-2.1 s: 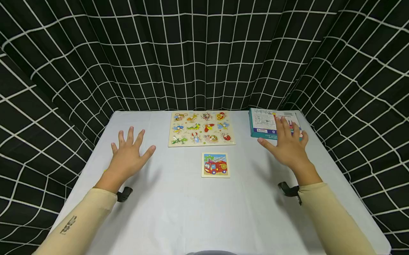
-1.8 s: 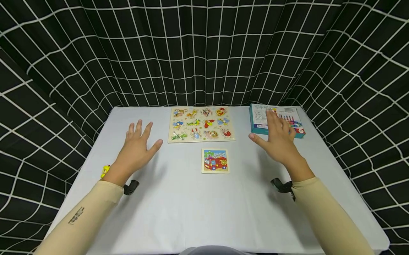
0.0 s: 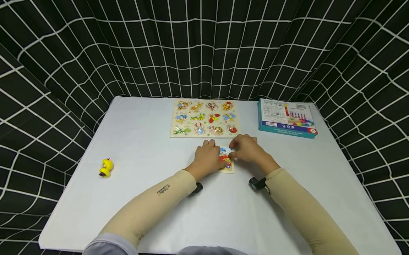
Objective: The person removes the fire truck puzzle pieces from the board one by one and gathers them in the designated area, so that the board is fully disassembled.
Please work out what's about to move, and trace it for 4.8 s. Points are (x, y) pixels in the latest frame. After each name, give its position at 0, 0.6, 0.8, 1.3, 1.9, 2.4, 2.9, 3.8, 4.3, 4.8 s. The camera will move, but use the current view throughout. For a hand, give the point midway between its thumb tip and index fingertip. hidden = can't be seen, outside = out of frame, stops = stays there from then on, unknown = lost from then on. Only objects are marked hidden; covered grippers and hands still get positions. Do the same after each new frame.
blue sky puzzle piece with ladder: (227, 151) (227, 151) (227, 151) (226, 151) (227, 150) (227, 150) (260, 150) (263, 151) stops
left hand: (227, 159) (226, 159) (226, 158) (226, 158) (226, 158) (226, 157) (226, 157) (218, 156) stops
right hand: (235, 153) (233, 153) (233, 153) (232, 153) (234, 153) (234, 152) (267, 152) (236, 151) (227, 152) (228, 151)

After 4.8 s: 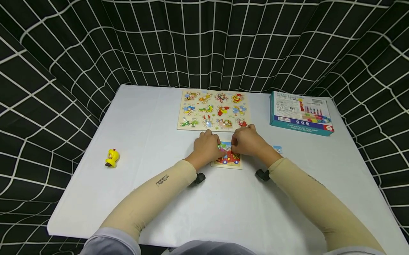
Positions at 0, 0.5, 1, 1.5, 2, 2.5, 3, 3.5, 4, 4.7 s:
blue puzzle piece with green tab: (228, 145) (247, 144) (263, 148) stops
puzzle piece with green tree: (222, 146) (222, 146) (222, 146) (222, 146) (222, 146) (219, 145) (240, 142) (248, 145) hidden hidden
left hand: (226, 150) (226, 150) (226, 151) (224, 154) (223, 155) (223, 155) (222, 156) (225, 155) (231, 157) (233, 160)
right hand: (238, 148) (258, 146) (275, 150) (253, 149) (228, 144) (228, 144) (249, 141) (257, 144) (244, 151) (244, 156)

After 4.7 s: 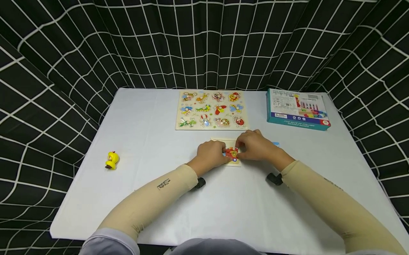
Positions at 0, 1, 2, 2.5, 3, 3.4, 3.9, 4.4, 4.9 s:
red puzzle piece with yellow hose reel: (234, 152) (274, 156) stops
red puzzle piece with blue side window: (227, 152) (227, 152) (227, 152) (224, 152) (253, 155) (264, 161) stops
left hand: (231, 157) (231, 157) (225, 156) (225, 156) (225, 156) (225, 156) (223, 157) (219, 160) (219, 160)
right hand: (241, 153) (282, 157) (238, 151) (233, 150) (261, 153) (272, 160) (252, 155) (226, 153) (228, 151)

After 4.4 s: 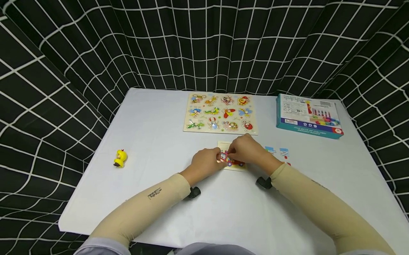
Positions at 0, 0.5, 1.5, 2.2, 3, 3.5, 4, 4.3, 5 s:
puzzle piece with truck windshield: (224, 156) (224, 155) (256, 164) stops
puzzle piece with truck rear wheel: (241, 165) (241, 165) (241, 165) (241, 164) (291, 183) (291, 179) hidden hidden hidden
puzzle piece with truck front wheel: (231, 164) (231, 164) (231, 164) (231, 164) (231, 164) (231, 164) (231, 164) (232, 164) (259, 168)
left hand: (226, 163) (226, 163) (234, 163) (235, 164) (235, 164) (234, 163) (228, 162) stops
right hand: (233, 156) (236, 155) (259, 164) (248, 168) (299, 185) (292, 180) (246, 166) (243, 165) (271, 172)

